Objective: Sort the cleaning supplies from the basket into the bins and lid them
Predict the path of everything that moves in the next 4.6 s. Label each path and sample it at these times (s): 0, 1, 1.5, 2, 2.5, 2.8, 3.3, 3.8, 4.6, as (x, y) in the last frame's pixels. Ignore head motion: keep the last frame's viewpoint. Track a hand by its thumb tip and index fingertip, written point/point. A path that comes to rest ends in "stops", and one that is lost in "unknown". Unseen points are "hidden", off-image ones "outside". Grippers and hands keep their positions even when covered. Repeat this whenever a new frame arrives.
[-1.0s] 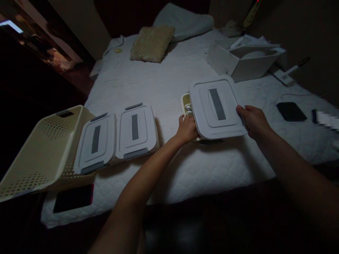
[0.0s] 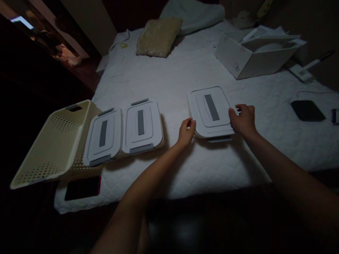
white bin lid with gray handle: (211, 109) (206, 124) (207, 125) stops
left hand: (194, 120)/(194, 119) (186, 132)/(184, 137) (188, 125)/(187, 136) (182, 106)/(186, 114) (182, 103)/(185, 112) (184, 101)/(184, 107) (203, 163)/(206, 151) (195, 156)/(205, 154) (204, 163)/(200, 153)
right hand: (230, 109)/(233, 107) (228, 125)/(227, 131) (228, 122)/(228, 131) (225, 106)/(224, 111) unknown

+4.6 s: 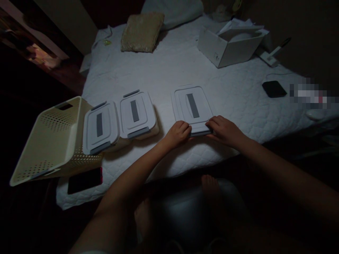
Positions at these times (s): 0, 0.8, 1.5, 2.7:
white bin lid with gray handle: (193, 107) (192, 107) (193, 106) (203, 108)
cream storage bin with gray latches: (193, 114) (193, 114) (193, 113) (203, 117)
left hand: (193, 137)/(190, 130) (195, 135)/(189, 132) (180, 103)/(179, 101) (199, 125)/(195, 123)
right hand: (206, 133)/(206, 128) (204, 133)/(206, 129) (210, 117)/(211, 115) (210, 99)/(215, 101)

